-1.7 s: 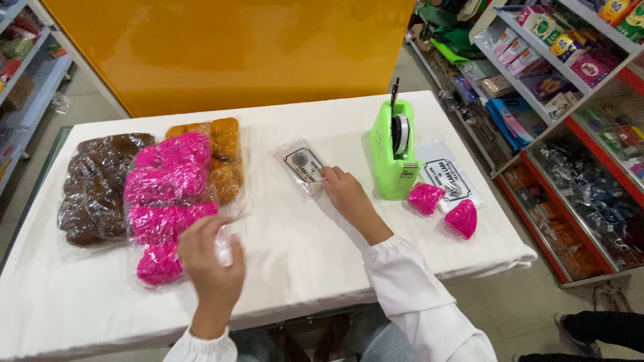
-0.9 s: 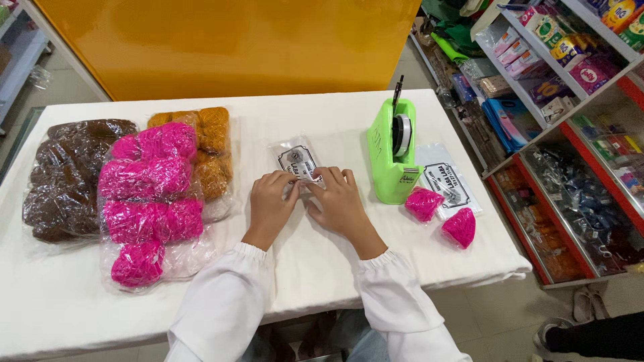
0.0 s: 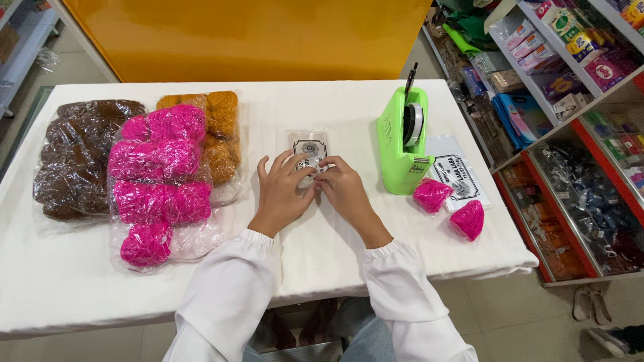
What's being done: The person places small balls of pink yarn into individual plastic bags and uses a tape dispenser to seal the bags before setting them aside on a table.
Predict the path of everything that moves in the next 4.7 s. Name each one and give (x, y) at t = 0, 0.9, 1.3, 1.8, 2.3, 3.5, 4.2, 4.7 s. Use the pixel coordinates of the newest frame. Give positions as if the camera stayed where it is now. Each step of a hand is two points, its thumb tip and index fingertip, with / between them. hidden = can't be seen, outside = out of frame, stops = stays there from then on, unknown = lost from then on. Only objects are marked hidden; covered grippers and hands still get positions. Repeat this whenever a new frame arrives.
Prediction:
small labeled pack of clear plastic bags: (309, 158) (298, 160) (288, 160) (288, 144) stops
single clear plastic bag: hidden (300, 194) (359, 194) (349, 211) (337, 219) (321, 173) (311, 166) (337, 171)
left hand: (313, 188)/(315, 175) (292, 175)/(302, 163) (287, 171)/(293, 163) (309, 183)/(321, 165) (316, 177)/(324, 176) (263, 150)/(268, 146) (252, 157)/(253, 158) (312, 179)/(307, 173)
right hand: (319, 183)/(317, 181) (307, 203)/(309, 210) (435, 191)/(422, 175) (359, 156)/(361, 151) (321, 181)/(323, 155) (375, 148)/(369, 150) (367, 155)/(392, 133) (304, 183)/(306, 173)

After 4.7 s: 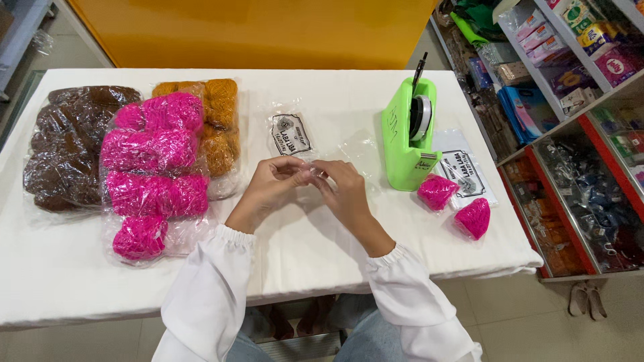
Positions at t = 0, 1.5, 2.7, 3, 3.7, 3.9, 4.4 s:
single clear plastic bag: (342, 166) (320, 163) (309, 169) (313, 167) (327, 158) (322, 158) (329, 160)
left hand: (316, 173)/(310, 167) (271, 167)/(289, 145) (307, 163)/(298, 169) (307, 159)/(293, 153) (310, 164)/(318, 152) (311, 170)/(315, 150) (307, 171)/(329, 161)
right hand: (307, 177)/(310, 167) (322, 178)/(306, 178) (316, 173)/(310, 166) (335, 174)/(327, 167) (341, 174)/(340, 158) (331, 178)/(331, 179) (338, 173)/(338, 173)

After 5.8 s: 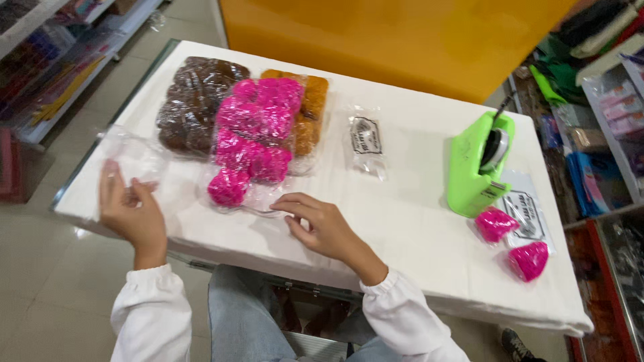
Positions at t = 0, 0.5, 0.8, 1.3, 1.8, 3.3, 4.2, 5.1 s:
single clear plastic bag: (131, 159) (144, 166) (148, 164) (153, 165) (153, 167) (386, 169) (400, 191) (390, 189)
small pink yarn ball: (228, 187) (228, 187) (219, 184) (270, 170) (371, 201) (371, 154) (378, 156) (366, 158)
left hand: (130, 182)/(115, 161) (153, 191)/(140, 172) (155, 190)/(144, 172) (152, 190)/(147, 171) (149, 190)/(143, 170) (386, 192)/(408, 186) (386, 175)/(369, 140) (365, 157)/(365, 142)
right hand: (287, 218)/(271, 208) (234, 187)/(243, 174) (218, 190)/(238, 179) (266, 182)/(278, 151) (378, 198)/(383, 180) (382, 157)/(383, 154) (377, 158)/(385, 148) (364, 168)/(375, 154)

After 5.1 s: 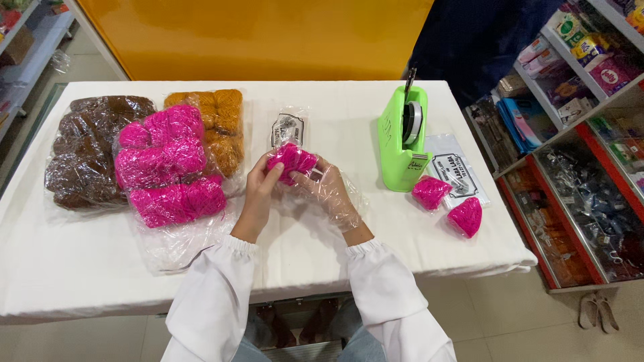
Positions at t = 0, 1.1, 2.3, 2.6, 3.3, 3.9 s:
single clear plastic bag: (320, 189) (318, 199) (327, 207) (327, 206) (334, 200) (327, 204)
small pink yarn ball: (291, 163) (290, 180) (291, 195) stops
left hand: (286, 164)/(284, 147) (288, 166)/(262, 161) (304, 211)/(307, 173) (297, 225)/(296, 214) (290, 216)/(294, 212) (287, 219)/(288, 213)
right hand: (286, 176)/(296, 157) (352, 212)/(361, 162) (307, 230)/(301, 227) (316, 218)/(314, 218) (304, 215)/(299, 206) (314, 217)/(307, 212)

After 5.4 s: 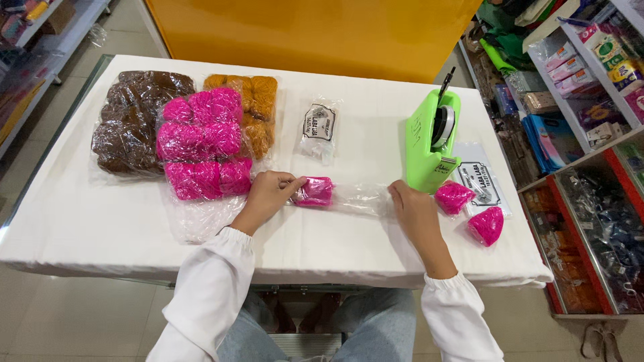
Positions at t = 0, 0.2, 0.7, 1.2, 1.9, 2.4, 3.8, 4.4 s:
left hand: (304, 179)/(301, 190) (303, 180)/(298, 190) (303, 181)/(301, 191) (304, 181)/(303, 189) (362, 228)/(361, 191) (355, 223)/(338, 176) (325, 194)/(333, 176) (323, 197)/(328, 176)
right hand: (393, 191)/(392, 193) (381, 176)/(381, 171) (309, 188)/(319, 179) (326, 184)/(336, 189) (328, 195)/(332, 202) (331, 198)/(339, 207) (345, 203)/(340, 197) (315, 205)/(319, 176)

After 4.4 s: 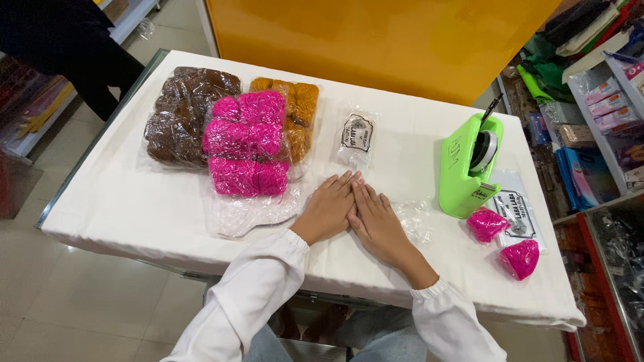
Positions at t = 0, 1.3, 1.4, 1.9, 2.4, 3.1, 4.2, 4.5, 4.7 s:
single clear plastic bag: (380, 213) (372, 212) (373, 214) (378, 216) (375, 211) (376, 210) (383, 199) (377, 201) (386, 202)
small pink yarn ball: hidden hidden hidden (350, 207) (348, 204) (345, 200) (348, 190) (346, 186) (345, 185)
left hand: (355, 207)/(362, 187) (352, 199)/(361, 180) (353, 200)/(361, 181) (352, 199)/(363, 183) (353, 198)/(365, 184) (345, 190)/(350, 173) (350, 187)/(351, 178) (343, 182)/(344, 174) (341, 181)/(342, 172)
right hand: (348, 215)/(353, 186) (385, 209)/(392, 185) (358, 195)/(367, 170) (362, 212)/(361, 188) (381, 217)/(383, 193) (374, 224)/(368, 202) (356, 191)/(358, 180) (383, 182)/(383, 168) (496, 184)/(505, 172)

